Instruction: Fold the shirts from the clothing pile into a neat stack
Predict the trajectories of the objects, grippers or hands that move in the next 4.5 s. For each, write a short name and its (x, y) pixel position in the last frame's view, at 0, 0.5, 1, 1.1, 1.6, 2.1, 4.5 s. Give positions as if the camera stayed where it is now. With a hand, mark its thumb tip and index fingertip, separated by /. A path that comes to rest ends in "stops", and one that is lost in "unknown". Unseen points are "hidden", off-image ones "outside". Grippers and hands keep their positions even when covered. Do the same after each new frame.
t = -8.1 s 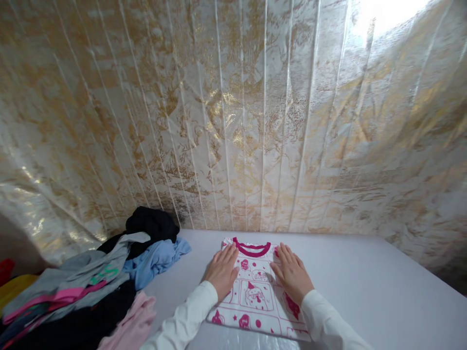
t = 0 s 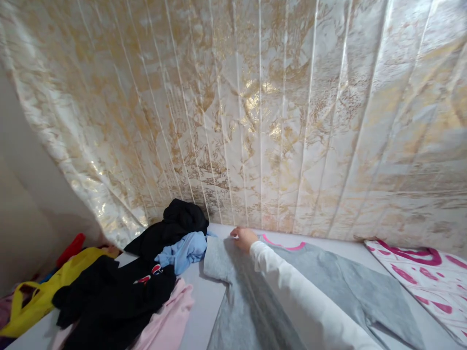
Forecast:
right hand: (230, 240)/(231, 236) (230, 233)/(232, 232) (272, 251)/(261, 244) (283, 265)/(271, 254) (308, 265)/(305, 248) (300, 265)/(300, 246) outside

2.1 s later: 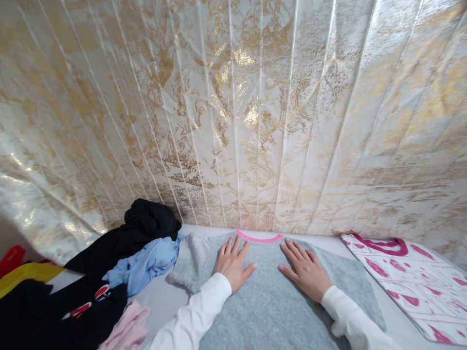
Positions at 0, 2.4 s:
left hand: (257, 265)/(250, 242) (290, 348)/(289, 297)
right hand: (278, 268)/(279, 247) outside

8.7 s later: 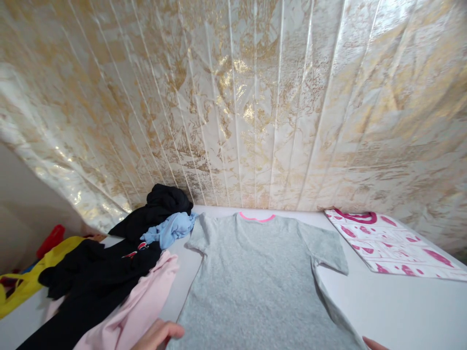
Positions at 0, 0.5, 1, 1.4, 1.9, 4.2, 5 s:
gray T-shirt with pink collar: hidden (260, 279) (260, 279) (260, 279) (258, 253) (259, 260) (259, 260)

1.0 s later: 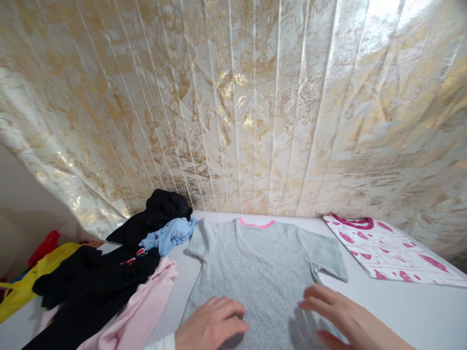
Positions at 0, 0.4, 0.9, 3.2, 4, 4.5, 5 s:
gray T-shirt with pink collar: (261, 282) (261, 282) (258, 259) (259, 267) stops
left hand: (235, 349)/(245, 333) (229, 220)/(232, 216) (231, 219)/(230, 221) unknown

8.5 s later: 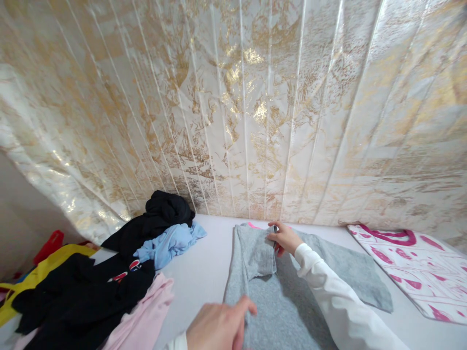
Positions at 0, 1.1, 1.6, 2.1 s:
left hand: (247, 332)/(251, 313) (245, 251)/(244, 234) (247, 252)/(250, 236) (248, 252)/(246, 234)
right hand: (269, 236)/(267, 226) (281, 263)/(276, 238) (258, 254)/(262, 236) (267, 252)/(273, 235)

